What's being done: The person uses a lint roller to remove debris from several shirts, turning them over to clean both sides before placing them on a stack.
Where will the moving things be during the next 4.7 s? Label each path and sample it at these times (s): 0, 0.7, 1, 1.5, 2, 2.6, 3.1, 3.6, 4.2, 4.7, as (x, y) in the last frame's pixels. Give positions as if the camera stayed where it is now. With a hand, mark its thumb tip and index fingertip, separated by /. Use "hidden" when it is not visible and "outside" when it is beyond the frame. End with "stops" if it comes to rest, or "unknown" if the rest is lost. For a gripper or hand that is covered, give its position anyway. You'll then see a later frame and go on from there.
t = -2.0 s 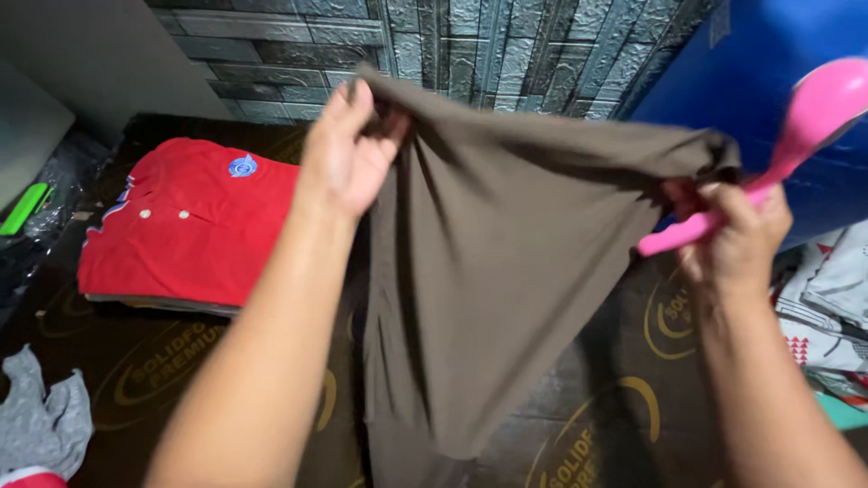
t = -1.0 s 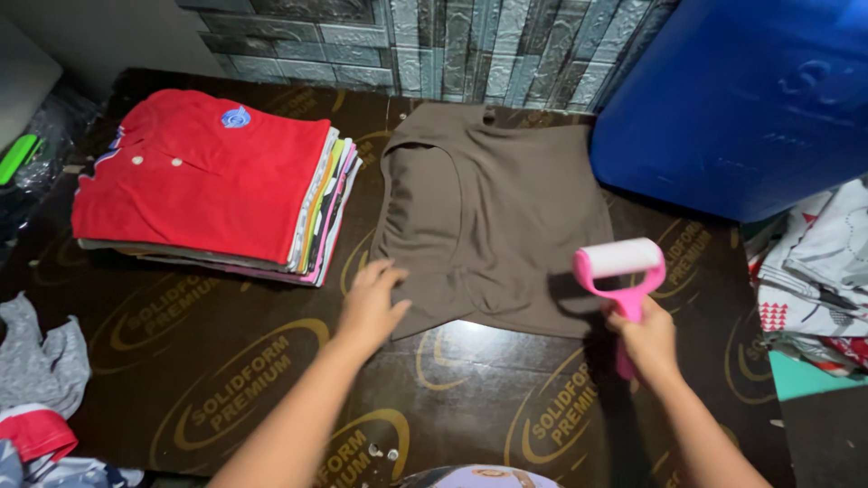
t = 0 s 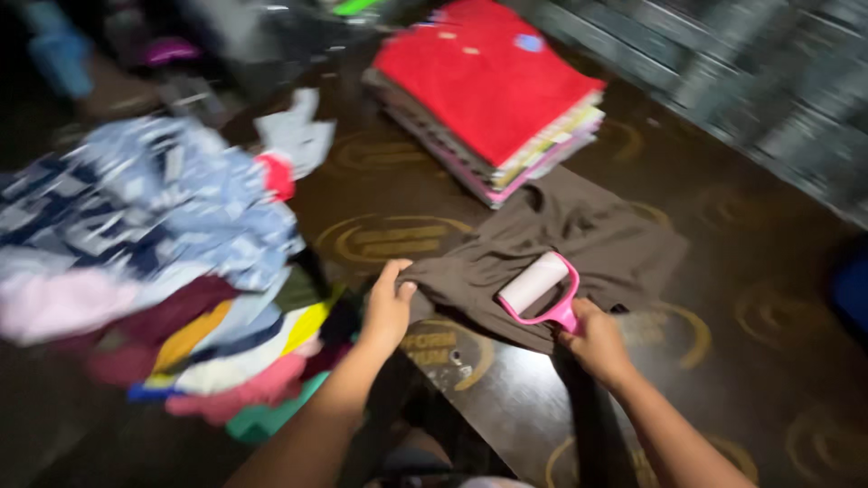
brown shirt: (556, 244) (373, 245) (339, 167) (373, 242) (368, 230) (395, 247) (468, 217) (583, 284) (644, 325) (682, 328)
pink lint roller: (547, 298) (437, 157) (456, 37) (409, 193) (415, 219) (477, 182) (619, 138) (759, 305) (701, 376) (638, 375)
left hand: (412, 288)/(409, 270) (237, 286)/(237, 261) (156, 263)/(150, 206) (285, 296)/(294, 272) (307, 260)/(328, 254) (286, 266)/(307, 257) (369, 182)/(370, 157) (462, 304)/(455, 268) (500, 329)/(487, 295) (549, 316)/(545, 298)
right hand: (560, 334)/(565, 314) (421, 212)/(419, 189) (429, 120)/(435, 90) (417, 229)/(428, 211) (442, 235)/(434, 213) (478, 230)/(473, 213) (606, 181)/(604, 172) (761, 349)/(752, 335) (698, 412)/(710, 394) (624, 412)/(631, 398)

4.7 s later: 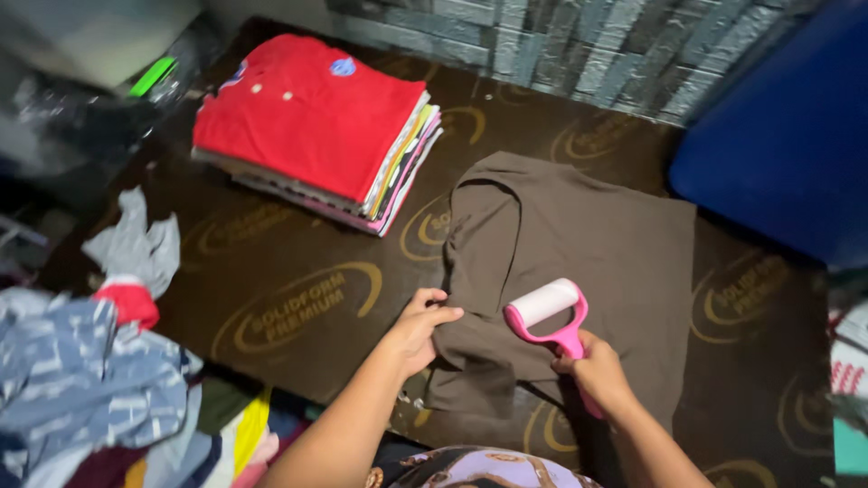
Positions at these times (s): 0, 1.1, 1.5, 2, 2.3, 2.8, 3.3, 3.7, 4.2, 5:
brown shirt: (576, 264) (553, 290) stops
pink lint roller: (555, 325) (547, 375) (493, 369) (540, 380) (695, 453) (599, 350) (608, 258) (596, 193) (541, 172) (615, 251)
left hand: (457, 313)/(449, 296) (423, 377)/(424, 332) (416, 408)/(414, 327) (453, 412)/(460, 330) (450, 411)/(462, 331) (520, 382)/(528, 311) (523, 331)/(532, 267) (520, 297)/(527, 239) (505, 220)/(496, 165) (544, 295)/(555, 239)
right hand: (556, 363)/(558, 348) (558, 395)/(563, 402) (499, 369)/(515, 383) (546, 379)/(559, 396) (704, 452)/outside (592, 355)/(591, 370) (605, 270)/(600, 281) (593, 202)/(591, 219) (538, 184)/(542, 197) (612, 267)/(612, 283)

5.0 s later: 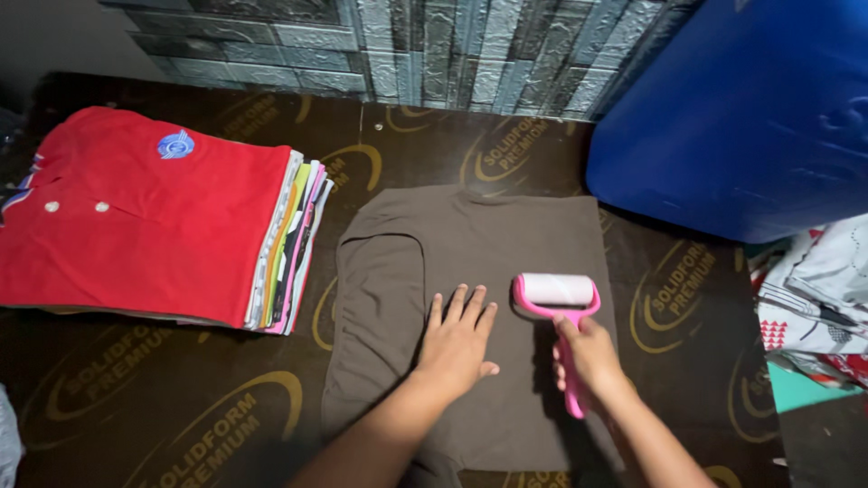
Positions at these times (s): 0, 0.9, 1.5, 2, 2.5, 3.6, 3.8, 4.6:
brown shirt: (488, 291) (448, 381) (433, 365) (407, 362) (419, 359) (393, 363) (393, 363) (384, 363)
pink lint roller: (560, 312) (634, 343) (635, 356) (635, 356) (643, 328) (572, 385) (614, 353) (623, 372)
left hand: (494, 373)/(492, 303) (416, 441)/(402, 379) (325, 400)/(324, 384) (488, 429)/(484, 403) (508, 447)/(533, 410) (460, 468)/(488, 420) (469, 459)/(479, 419) (473, 460)/(453, 416)
right hand: (560, 317)/(563, 334) (618, 350)/(642, 350) (537, 383)/(542, 351) (510, 407)/(511, 400) (631, 336)/(661, 330) (566, 358)/(585, 354) (631, 332)/(634, 344) (487, 391)/(504, 407)

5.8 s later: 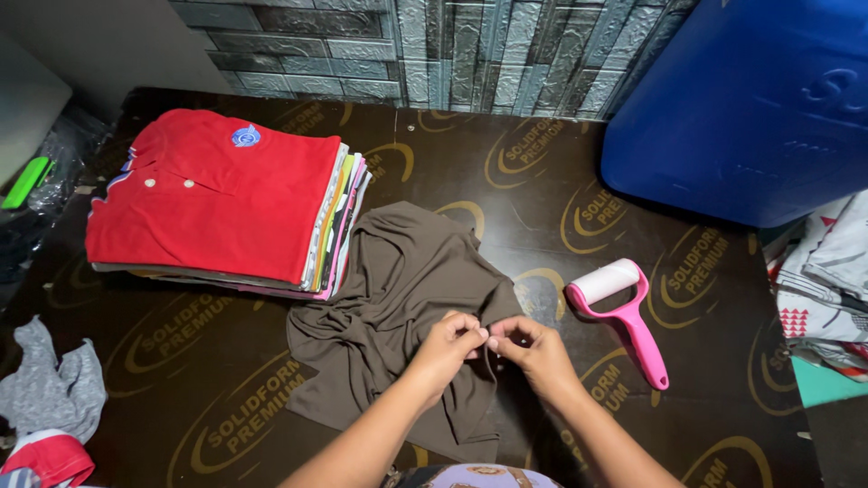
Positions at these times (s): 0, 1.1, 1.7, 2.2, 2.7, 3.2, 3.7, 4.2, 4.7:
brown shirt: (400, 312) (442, 328) (468, 359) (470, 366) (498, 370) (480, 362) (498, 331) (478, 327) (483, 308)
left hand: (483, 332)/(483, 337) (471, 392)/(475, 341) (462, 339)/(481, 312) (451, 334)/(463, 307) (458, 340)/(432, 325) (476, 387)/(473, 349) (334, 249)/(342, 253) (445, 337)/(440, 329) (502, 329)/(493, 330)
right hand: (493, 343)/(495, 337) (492, 413)/(496, 334) (512, 339)/(509, 312) (535, 334)/(522, 309) (563, 330)/(549, 303) (525, 392)/(568, 383) (635, 323)/(636, 305) (504, 330)/(511, 312) (533, 293)/(539, 282)

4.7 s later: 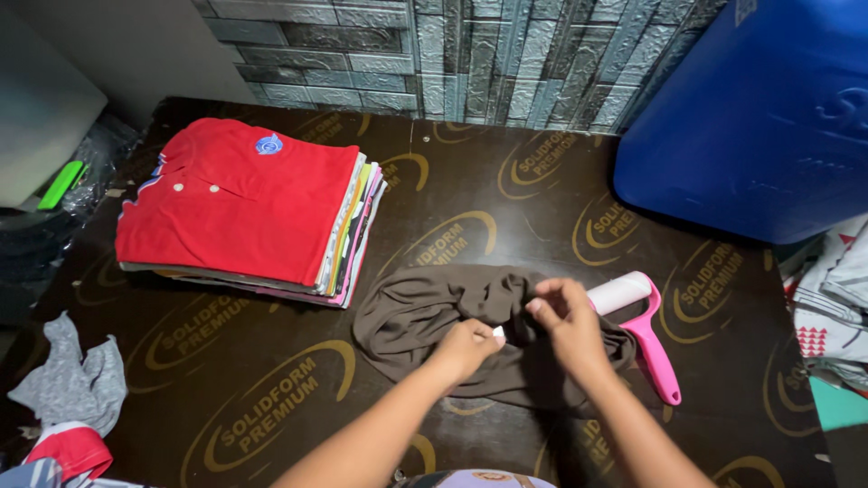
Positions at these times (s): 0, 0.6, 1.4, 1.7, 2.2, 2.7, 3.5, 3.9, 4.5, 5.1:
brown shirt: (481, 319) (482, 355) (444, 428) (392, 459) hidden outside hidden hidden outside outside
left hand: (502, 340)/(494, 340) (479, 393)/(458, 362) (405, 387)/(386, 364) (375, 486)/(345, 435) outside outside outside outside outside outside
right hand: (533, 303)/(539, 292) (520, 390)/(522, 387) (499, 390)/(491, 302) (451, 371)/(442, 326) outside outside outside outside outside outside

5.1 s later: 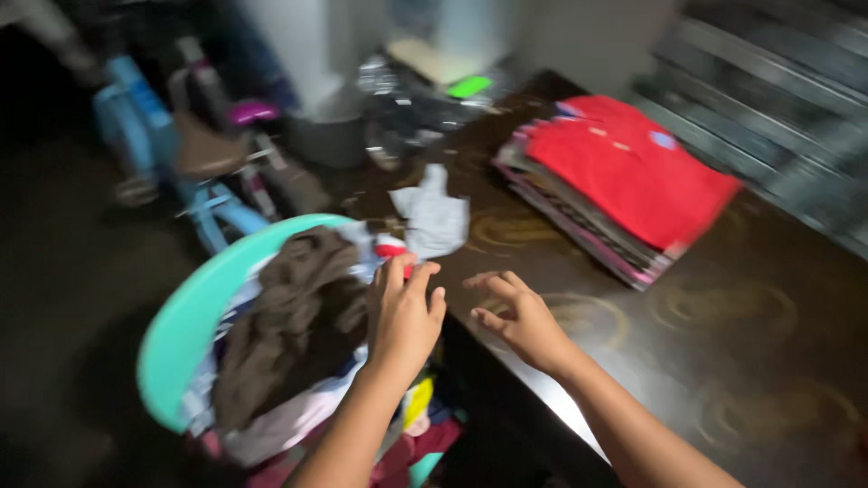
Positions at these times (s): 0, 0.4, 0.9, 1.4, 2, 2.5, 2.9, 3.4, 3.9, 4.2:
left hand: (441, 290)/(433, 268) (697, 344)/(704, 321) (856, 444)/(846, 428) outside outside outside outside outside outside outside
right hand: (475, 314)/(469, 286) (721, 384)/(722, 356) outside outside outside outside outside outside outside outside

